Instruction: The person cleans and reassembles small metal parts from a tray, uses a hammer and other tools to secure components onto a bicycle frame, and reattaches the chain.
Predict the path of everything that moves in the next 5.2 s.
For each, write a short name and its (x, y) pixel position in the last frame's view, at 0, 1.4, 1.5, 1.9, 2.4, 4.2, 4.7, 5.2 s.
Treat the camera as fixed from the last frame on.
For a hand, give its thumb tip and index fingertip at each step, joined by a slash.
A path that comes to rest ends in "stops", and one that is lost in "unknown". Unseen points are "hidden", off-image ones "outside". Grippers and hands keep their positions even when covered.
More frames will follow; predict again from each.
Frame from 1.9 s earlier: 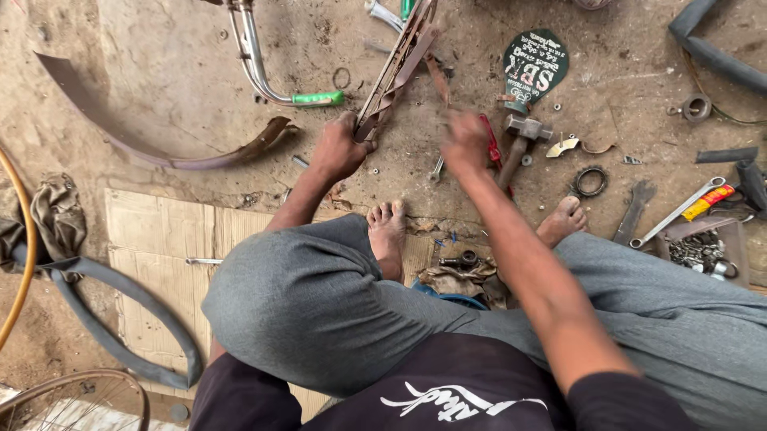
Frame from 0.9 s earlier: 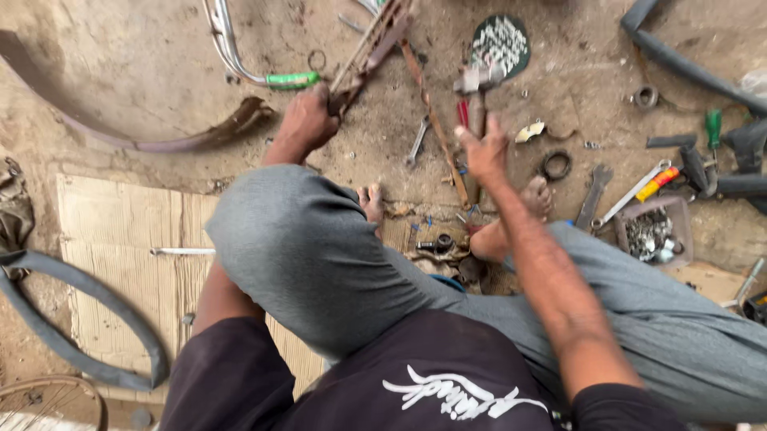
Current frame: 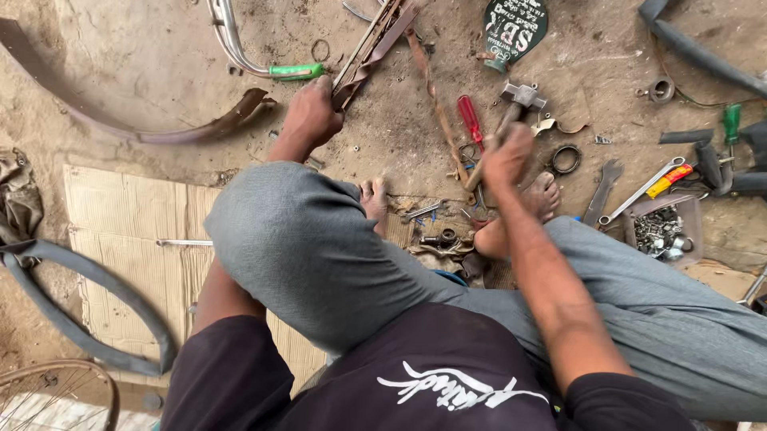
rusty bicycle carrier rack: (369, 50) (377, 65) (385, 60) (381, 69) (389, 65) (353, 92) (339, 92) (346, 98)
wooden-handled club hammer: (513, 114) (530, 114) (485, 124) (499, 85) (465, 98) (395, 93) (505, 13) (429, 77)
left hand: (335, 112)/(326, 96) (338, 121)/(335, 108) (336, 117)/(334, 106) (341, 125)/(331, 97) (346, 133)/(335, 106) (345, 180)/(326, 173) (348, 181)/(321, 172) (340, 183)/(317, 174)
right hand: (470, 157)/(485, 148) (476, 142)/(482, 133) (455, 149)/(470, 137) (459, 132)/(461, 127) (454, 136)/(454, 148) (403, 131)/(419, 109) (454, 86)/(452, 82) (415, 95)/(416, 85)

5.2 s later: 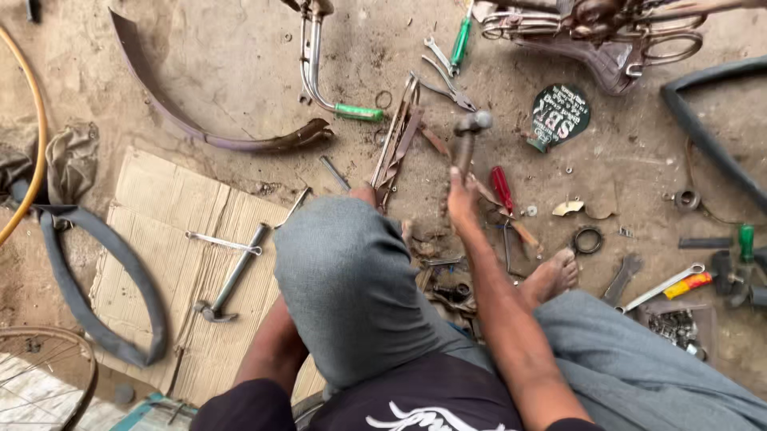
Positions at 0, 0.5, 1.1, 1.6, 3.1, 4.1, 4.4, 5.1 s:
rusty bicycle carrier rack: (397, 138) (396, 124) (397, 117) (393, 128) (373, 161) (416, 134) (435, 142) (428, 171)
wooden-handled club hammer: (467, 139) (518, 98) (524, 69) (437, 130) (462, 271) stops
left hand: (373, 209)/(353, 196) (379, 207)/(359, 193) (377, 209)/(357, 195) (376, 212)/(358, 198) (359, 183)/(354, 185) (388, 141)/(402, 162) (372, 134)/(381, 139) (387, 166)/(388, 145)
right hand: (451, 151)/(453, 143) (469, 157)/(464, 148) (491, 136)/(483, 139) (421, 173)/(431, 176) (393, 251)/(408, 228) (387, 157)/(428, 143) (425, 158)/(432, 143) (488, 202)/(491, 205)

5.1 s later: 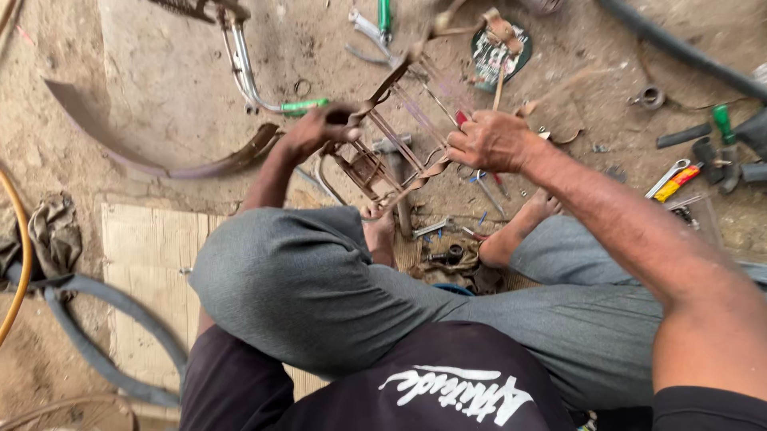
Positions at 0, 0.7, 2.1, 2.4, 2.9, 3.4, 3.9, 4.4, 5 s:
rusty bicycle carrier rack: (393, 134) (370, 109) (337, 107) (332, 103) (342, 99) (329, 105) (336, 101) (340, 116) (348, 108)
wooden-handled club hammer: (397, 168) (397, 168) (445, 103) (432, 100) (439, 110) (412, 115) (394, 83) (409, 102) (458, 130)
left hand: (351, 141)/(351, 122) (361, 112)/(337, 117) (331, 124)/(328, 129) (332, 136)/(327, 128) (344, 123)/(334, 119) (324, 113)/(318, 108) (333, 116)/(324, 100) (340, 148)/(339, 136) (345, 107)/(345, 105)
right hand: (460, 147)/(463, 149) (434, 80)/(430, 84) (437, 146)/(450, 141) (409, 142)/(417, 127) (427, 143)/(433, 151) (408, 157)/(417, 160) (399, 117)/(409, 120) (411, 149)/(419, 149) (447, 163)/(453, 171)

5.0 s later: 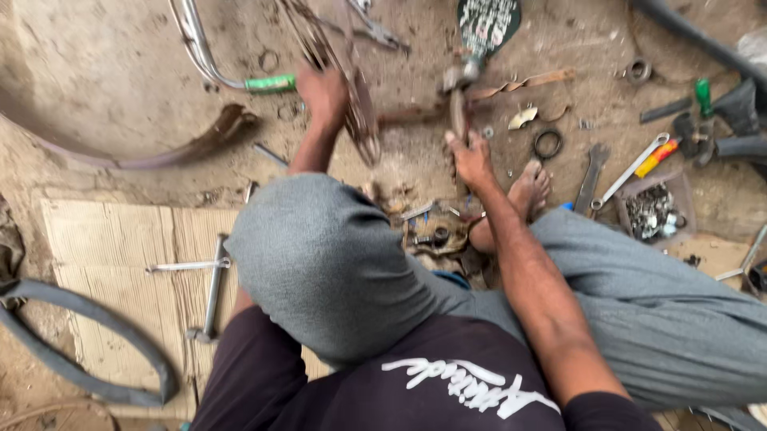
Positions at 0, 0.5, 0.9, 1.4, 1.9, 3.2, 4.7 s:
rusty bicycle carrier rack: (336, 69) (319, 72) (303, 68) (310, 68) (316, 67) (318, 79) (316, 73)
wooden-handled club hammer: (458, 96) (425, 115) (427, 151) (535, 111) (404, 123) (427, 110) (427, 174)
left hand: (332, 68)/(331, 66) (317, 85)/(300, 70) (298, 89)/(281, 73) (308, 83)/(277, 65) (317, 88)/(281, 67) (318, 84)/(301, 79) (318, 95)/(321, 95)
right hand: (446, 132)/(450, 141) (416, 152)/(425, 146) (422, 179)/(429, 181) (504, 129)/(497, 136) (401, 159)/(412, 157) (416, 164)/(421, 158) (500, 124)/(494, 124)

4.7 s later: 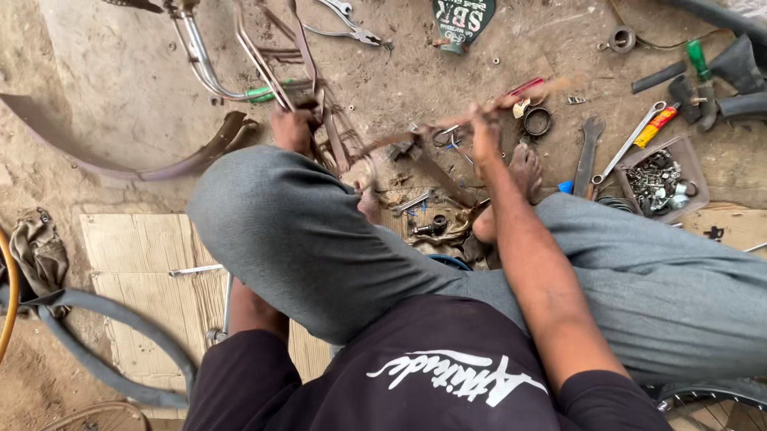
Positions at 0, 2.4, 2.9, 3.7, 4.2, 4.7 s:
rusty bicycle carrier rack: (300, 86) (698, 9) outside outside outside outside
right hand: (476, 103)/(473, 105) (696, 55)/(712, 39) (723, 43)/(735, 5) outside outside outside

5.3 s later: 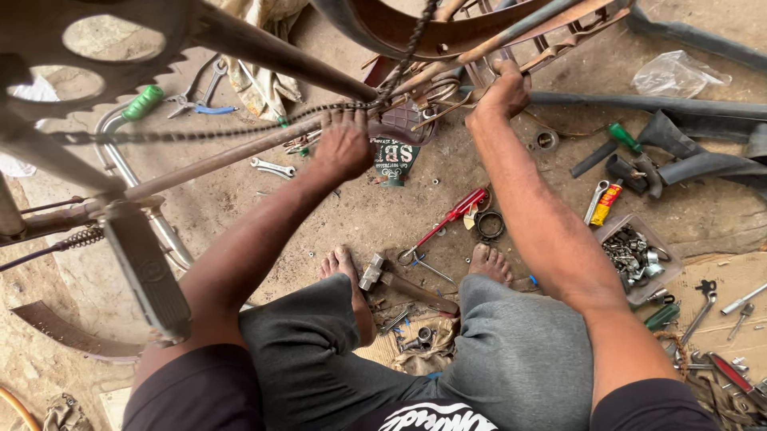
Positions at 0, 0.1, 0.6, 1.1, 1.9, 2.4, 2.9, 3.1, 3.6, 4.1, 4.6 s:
rusty bicycle carrier rack: (539, 42) (535, 40) (534, 36) (531, 32) (497, 59) (498, 134) stops
cream metal clamp plate: (470, 217) (470, 217) (470, 217) (470, 217) (470, 217) (470, 217) (468, 242) (459, 251) (441, 270) (458, 224) (466, 213)
rusty curved clamp strip: (487, 202) (487, 202) (487, 202) (487, 202) (487, 202) (487, 202) (487, 202) (487, 202) (483, 202) (473, 211) (503, 211)
bicycle chain: (314, 113) (311, 133) (304, 109) (314, 103) (308, 157) stops
left hand: (369, 135)/(359, 105) (372, 144)/(370, 116) (330, 126)/(329, 135) (353, 125)/(344, 129) (394, 141)/(375, 130) (409, 192)/(410, 191) (435, 244)/(433, 242) (441, 257)/(446, 261) (452, 256)/(451, 249) (464, 216)/(472, 208) (471, 223)/(466, 211)
right hand: (497, 67)/(503, 65) (497, 65)/(501, 63) (499, 64)/(500, 61) (500, 61)/(504, 55) (490, 53)/(475, 50) (512, 146)/(516, 142) (467, 240)/(477, 235) (464, 245)/(468, 251) (486, 218)/(488, 212) (485, 216)/(476, 212) (523, 237)/(518, 230)

